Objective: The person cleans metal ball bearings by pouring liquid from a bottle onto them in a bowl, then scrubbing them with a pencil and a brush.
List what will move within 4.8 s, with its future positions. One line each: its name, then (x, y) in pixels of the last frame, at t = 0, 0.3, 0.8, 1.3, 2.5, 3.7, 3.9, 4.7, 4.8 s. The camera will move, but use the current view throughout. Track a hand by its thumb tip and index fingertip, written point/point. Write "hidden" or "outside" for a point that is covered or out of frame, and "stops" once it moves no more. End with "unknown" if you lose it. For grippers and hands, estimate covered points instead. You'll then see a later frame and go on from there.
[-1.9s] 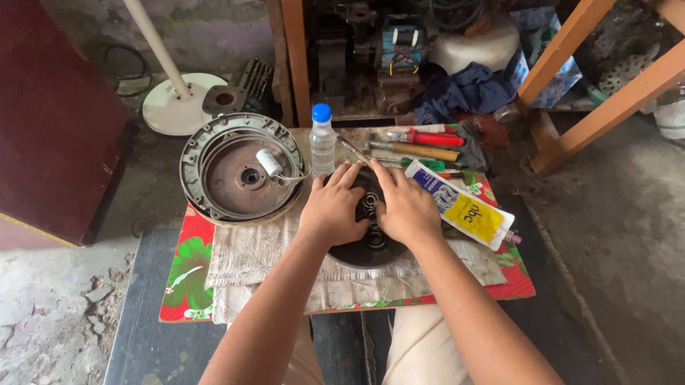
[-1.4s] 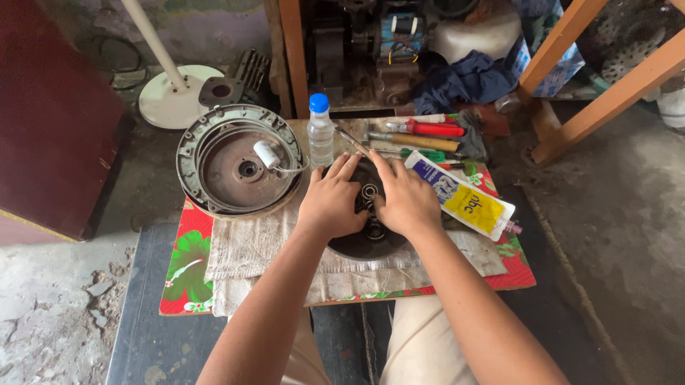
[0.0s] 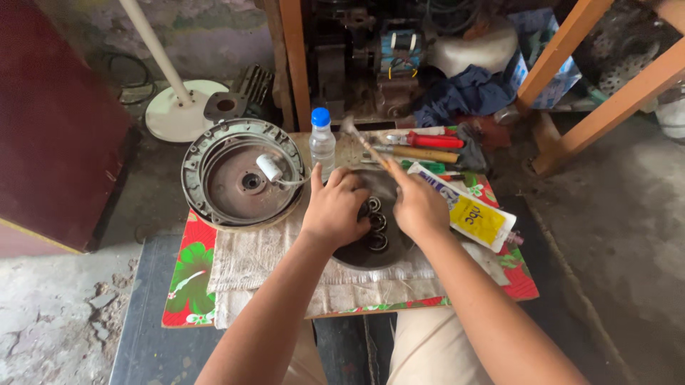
clear plastic bottle: (322, 148) (322, 148) (322, 148) (322, 148) (354, 159) stops
blue bottle cap: (320, 115) (320, 115) (320, 115) (320, 115) (362, 124) (360, 128) stops
left hand: (365, 223)/(366, 197) (363, 212)/(361, 187) (361, 205)/(357, 168) (365, 221)/(359, 187) (368, 182)/(354, 157) (375, 167)/(363, 156) stops
right hand: (403, 194)/(393, 159) (401, 189)/(396, 155) (396, 192)/(402, 164) (340, 147)/(349, 119) (350, 127)/(354, 117) (347, 135)/(356, 128) (349, 137)/(351, 129) stops

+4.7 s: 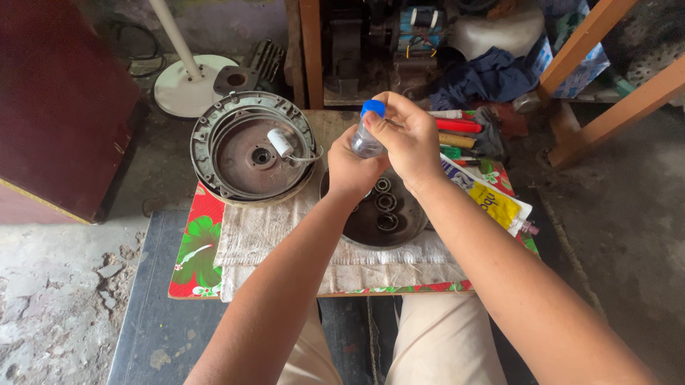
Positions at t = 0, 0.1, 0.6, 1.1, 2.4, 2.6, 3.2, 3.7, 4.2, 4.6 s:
clear plastic bottle: (366, 143) (366, 144) (371, 141) (364, 151) (356, 150) (358, 149) (357, 151) (377, 143) (401, 131) (417, 135)
blue bottle cap: (374, 108) (372, 109) (382, 104) (373, 111) (468, 130) (480, 162) (479, 171) (479, 171) hidden hidden
left hand: (393, 149)/(382, 138) (391, 152)/(379, 137) (396, 144)/(374, 144) (383, 164)/(377, 152) (373, 167)/(369, 148) (376, 167)/(371, 149) (387, 164)/(372, 141) (404, 157)/(377, 111) (351, 173)/(350, 144) (361, 207)/(357, 182)
right hand: (368, 117)/(370, 108) (367, 117)/(368, 106) (369, 102)/(376, 99) (370, 117)/(364, 105) (457, 138)/(468, 123) (476, 172)/(483, 158) (485, 138)/(492, 129) (374, 124)/(372, 101) (391, 108)/(389, 78) (403, 116)/(402, 91)

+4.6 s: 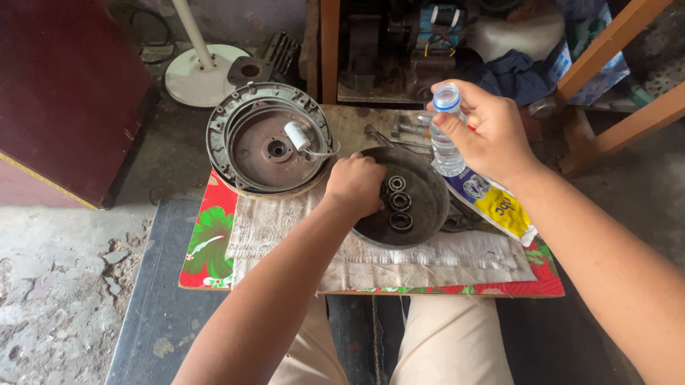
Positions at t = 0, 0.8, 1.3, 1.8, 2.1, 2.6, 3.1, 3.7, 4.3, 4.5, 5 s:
clear plastic bottle: (447, 137) (441, 147) (433, 152) (429, 155) (427, 156) (425, 156) (420, 155) (418, 159) (433, 160) (449, 143) (436, 126)
metal ball bearing: (382, 189) (394, 166) (388, 163) (387, 162) (389, 163) (389, 166) (389, 167) (383, 164) (384, 166) (383, 176) (384, 188)
left hand: (378, 206)/(376, 182) (395, 183)/(392, 156) (394, 180)/(383, 152) (395, 179)/(384, 150) (396, 180)/(385, 153) (397, 181)/(386, 152) (397, 183)/(387, 153) (394, 179)/(382, 152) (391, 183)/(380, 154) (389, 193)/(381, 164) (405, 202)/(403, 163)
right hand: (433, 117)/(433, 91) (418, 155)/(418, 125) (414, 163)/(412, 131) (412, 169)/(410, 138) (411, 170)/(407, 141) (409, 169)/(405, 139) (403, 167)/(401, 137) (405, 173)/(402, 141) (419, 172)/(417, 141) (429, 149)/(433, 121) (443, 86)/(445, 72)

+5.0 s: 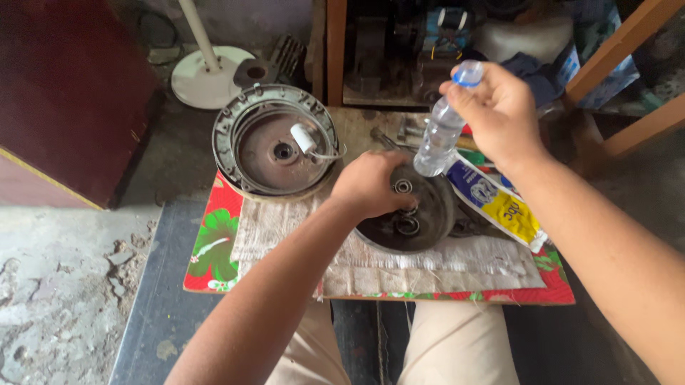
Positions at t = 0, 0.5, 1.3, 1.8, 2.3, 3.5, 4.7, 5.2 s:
clear plastic bottle: (443, 126) (416, 129) (393, 124) (373, 156) (372, 169) (373, 163) (366, 175) (372, 188)
blue bottle cap: hidden (507, 179) (498, 129) (466, 134) (453, 132) (446, 132) (448, 133) (443, 138)
left hand: (411, 203)/(410, 163) (429, 159)/(416, 130) (397, 152)/(392, 125) (361, 175)/(369, 142) (356, 188)/(362, 167) (360, 183)/(361, 161) (348, 196)/(354, 172) (353, 206)/(362, 178)
right hand: (451, 86)/(452, 72) (507, 129)/(498, 113) (496, 136)/(494, 122) (459, 149)/(458, 124) (444, 146)/(449, 127) stops

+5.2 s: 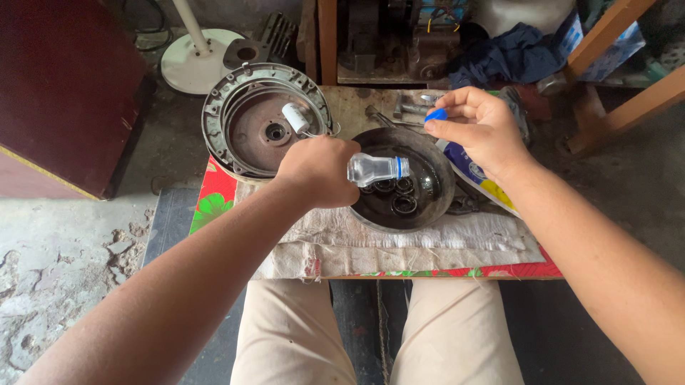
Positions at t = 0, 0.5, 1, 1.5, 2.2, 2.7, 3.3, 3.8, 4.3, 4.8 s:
clear plastic bottle: (363, 170) (369, 150) (389, 128) (414, 127) (436, 120) (481, 99) (545, 131) (544, 135) (540, 126) (540, 126)
blue bottle cap: (436, 115) (420, 117) (432, 105) hidden hidden (526, 58) (588, 89) (587, 94) stops
left hand: (344, 190)/(353, 160) (355, 171)/(361, 141) (379, 153)/(382, 112) (414, 156)/(411, 117) (429, 158)/(433, 135) (486, 148)/(451, 88) (401, 187)/(393, 144) (399, 178)/(390, 144) (396, 181)/(387, 149) (364, 178)/(371, 154)
right hand: (433, 126)/(438, 109) (421, 129)/(425, 111) (421, 102)/(435, 105) (440, 78)/(464, 89) (449, 75)/(469, 89) (484, 70)/(509, 60) (557, 104)/(590, 101) (549, 105)/(581, 103) (540, 95)/(540, 86) (488, 149)/(478, 143)

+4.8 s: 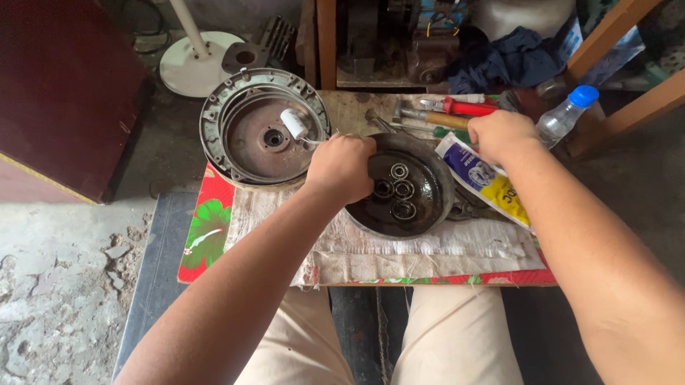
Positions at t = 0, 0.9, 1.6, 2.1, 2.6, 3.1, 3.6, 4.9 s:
thin pencil-like wooden brush: (413, 134) (413, 134) (413, 134) (390, 124) (435, 75) (494, 119) (463, 114) (491, 169)
paintbrush with red-orange handle: hidden (462, 76) (429, 114) stops
left hand: (363, 181)/(369, 157) (352, 175)/(358, 155) (352, 180)/(359, 164) (360, 199)/(362, 163) (370, 186)/(367, 165) (372, 185)/(371, 177) (389, 189)/(393, 173) (379, 191)/(391, 174)
right hand: (486, 151)/(476, 145) (472, 51)/(478, 38) (440, 130)/(439, 122) (401, 142)/(403, 133) (438, 41)/(423, 35) (439, 122)/(427, 124) (423, 150)/(427, 143) (435, 184)/(443, 182)

